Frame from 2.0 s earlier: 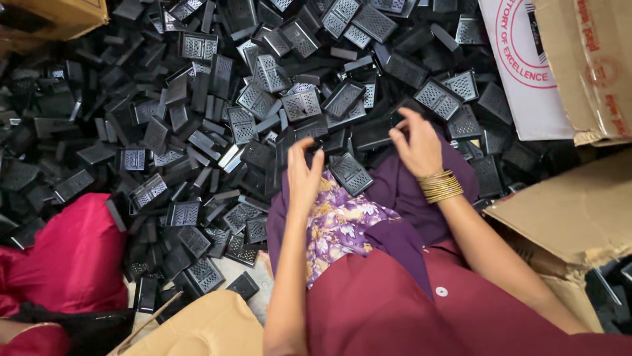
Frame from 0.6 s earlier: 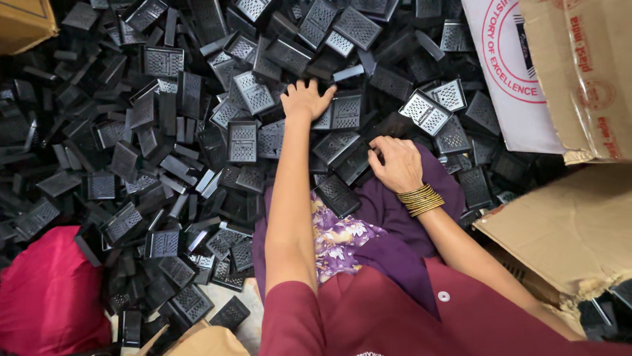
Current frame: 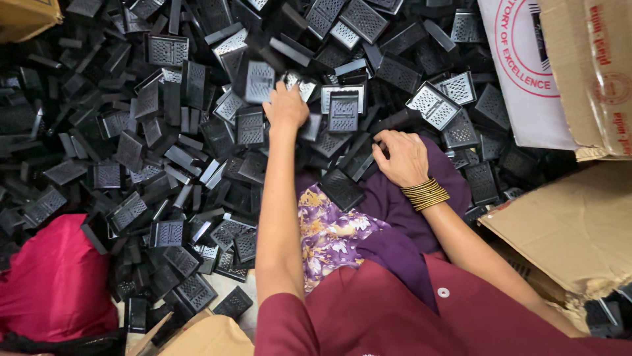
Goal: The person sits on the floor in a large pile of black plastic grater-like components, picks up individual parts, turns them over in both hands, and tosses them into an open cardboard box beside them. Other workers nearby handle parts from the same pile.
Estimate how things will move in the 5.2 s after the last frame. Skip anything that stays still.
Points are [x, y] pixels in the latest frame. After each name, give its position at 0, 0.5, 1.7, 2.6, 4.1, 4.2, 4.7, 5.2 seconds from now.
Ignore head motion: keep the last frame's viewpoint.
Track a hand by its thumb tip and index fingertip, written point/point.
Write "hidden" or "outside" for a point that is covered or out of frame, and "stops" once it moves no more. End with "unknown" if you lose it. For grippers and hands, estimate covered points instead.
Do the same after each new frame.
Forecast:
black plastic grater case: hidden [300, 71] [352, 159] [413, 144] [346, 174] [348, 175] [352, 178] [338, 196]
black perforated plastic part: hidden hidden [335, 128] [372, 125] [334, 132] stops
left hand: [304, 104]/[302, 92] [326, 84]/[334, 73] [352, 171]/[346, 168] [369, 152]/[359, 109] [327, 168]/[337, 144] [330, 169]/[341, 145] [336, 165]/[341, 143] [286, 174]/[311, 189]
right hand: [374, 147]/[378, 142] [375, 147]/[379, 143] [354, 196]/[364, 166] [412, 166]/[426, 148] [349, 199]/[352, 153] [349, 202]/[353, 151] [349, 201]/[350, 154] [352, 211]/[349, 192]

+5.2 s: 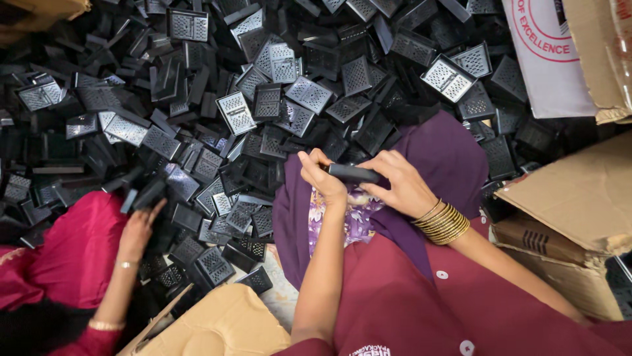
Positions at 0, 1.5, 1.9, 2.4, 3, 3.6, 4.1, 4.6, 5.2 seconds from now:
left hand: [301, 154]/[325, 169] [277, 78]/[280, 82] [253, 19]/[206, 3] [302, 27]/outside [280, 24]/[278, 27] outside [244, 54]/[202, 62] [264, 54]/[244, 19] [381, 189]/[374, 182]
right hand: [366, 187]/[363, 169] [408, 132]/[407, 127] [405, 138]/[405, 133] [400, 139]/[400, 134] [403, 139]/[402, 135] [405, 136]/[404, 132] [402, 137]/[401, 133] [399, 135]/[399, 131] [404, 129]/[405, 124]

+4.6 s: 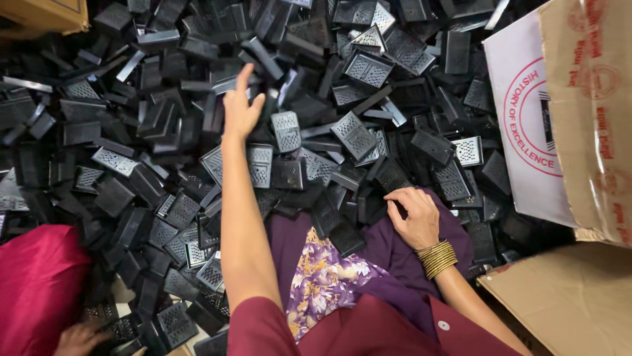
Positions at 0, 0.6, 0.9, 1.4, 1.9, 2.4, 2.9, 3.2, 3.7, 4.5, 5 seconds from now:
black plastic grater case: hidden hidden hidden hidden hidden [368, 30] [396, 89] [413, 141] [381, 216] [356, 204] [352, 201]
black perforated plastic part: hidden hidden hidden hidden hidden hidden hidden hidden hidden [374, 17] [398, 58]
left hand: [263, 100]/[250, 65] [366, 256]/[359, 246] [365, 244]/[352, 222] [382, 200]/[359, 179] [383, 191]/[355, 159] [389, 197]/[367, 164] [373, 189]/[362, 161] [365, 185]/[358, 167] [343, 201]/[369, 189] [342, 182]/[366, 175] [340, 181]/[359, 169]
right hand: [389, 203]/[389, 199] [394, 198]/[396, 192] [423, 192]/[431, 187] [438, 155]/[424, 166] [376, 90]/[378, 89] [357, 41]/[373, 6] [412, 105]/[421, 82] [420, 161]/[434, 144] [392, 200]/[385, 183] [355, 32]/outside [404, 78]/[400, 68]

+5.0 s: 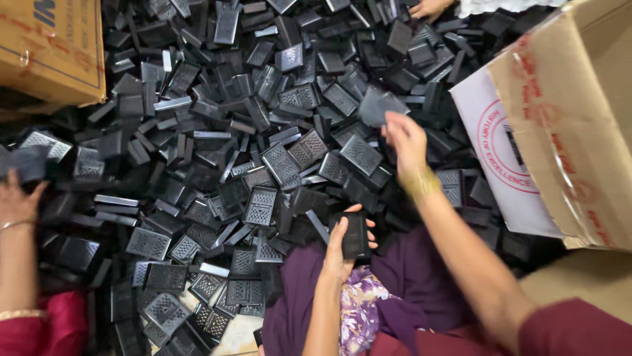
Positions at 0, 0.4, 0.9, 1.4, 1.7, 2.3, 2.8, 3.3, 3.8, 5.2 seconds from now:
black plastic grater case: [355, 235] [340, 218] [343, 231] [351, 227] [352, 226] [353, 227] [354, 227] [351, 228] [349, 231] [346, 253]
black perforated plastic part: [381, 107] [360, 231] [369, 219] hidden hidden hidden hidden hidden hidden hidden
left hand: [342, 217]/[359, 205] [356, 225]/[345, 201] [330, 216]/[345, 200] [333, 218]/[344, 199] [333, 218]/[345, 200] [334, 217]/[346, 201] [334, 219]/[346, 202] [330, 221]/[341, 203] [330, 220]/[343, 205] [316, 224]/[330, 239]
right hand: [388, 122]/[384, 115] [373, 245]/[380, 232] [378, 244]/[383, 219] [354, 248]/[360, 206] [355, 249]/[361, 207] [354, 250]/[360, 207] [354, 252]/[359, 208] [351, 250]/[360, 204] [348, 254]/[352, 208] [361, 273]/[363, 255]

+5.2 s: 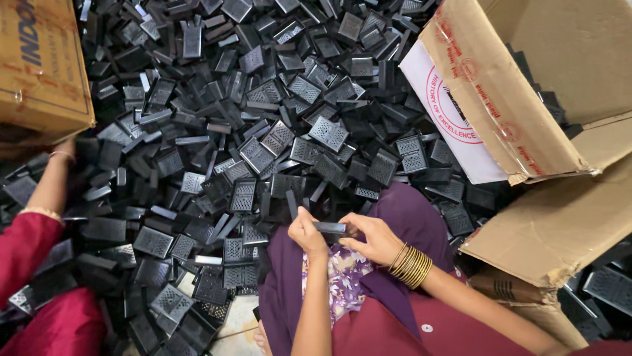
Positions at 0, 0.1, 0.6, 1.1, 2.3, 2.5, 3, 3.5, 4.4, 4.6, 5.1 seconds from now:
black plastic grater case: [331, 228] [330, 229] [342, 218] [351, 211] hidden hidden hidden hidden hidden hidden hidden
left hand: [301, 208]/[317, 221] [298, 208]/[316, 221] [321, 202]/[322, 216] [338, 202]/[341, 216] [319, 203]/[329, 207] [272, 149]/[273, 151] [234, 80]/[222, 41] [238, 107]/[240, 92] [245, 128]/[229, 114] [255, 120]/[246, 111] [258, 121]/[246, 123]
right hand: [344, 242]/[344, 227] [341, 245]/[343, 229] [353, 229]/[360, 222] [365, 220]/[361, 214] [384, 192]/[382, 188] [381, 199]/[379, 194] [384, 213]/[383, 208] [375, 212]/[374, 208] [380, 200]/[379, 196] stops

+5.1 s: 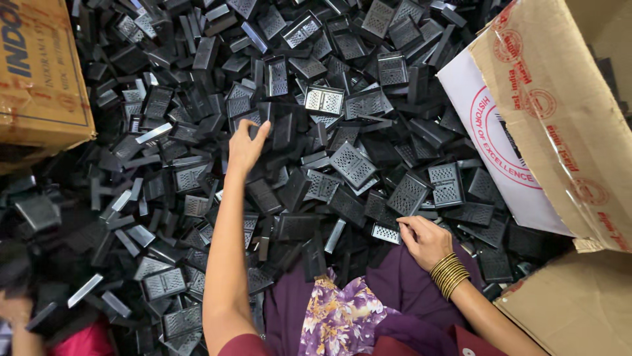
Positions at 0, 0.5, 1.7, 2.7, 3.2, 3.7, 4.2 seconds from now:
black plastic grater case: hidden [246, 66] [342, 286] [356, 272] [348, 248] [362, 250] [362, 256]
black perforated plastic part: hidden hidden hidden [418, 248] [377, 264] hidden hidden
left hand: [268, 127]/[254, 128] [263, 64]/[256, 49] [318, 250]/[359, 232] [325, 247]/[348, 238] [347, 244]/[342, 226] [344, 254]/[349, 224] [342, 249]/[350, 226]
right hand: [401, 226]/[400, 221] [407, 232]/[405, 226] [396, 219]/[396, 215] [422, 265]/[425, 247] [389, 289]/[391, 248] [376, 252]/[373, 221] [362, 282]/[363, 233]

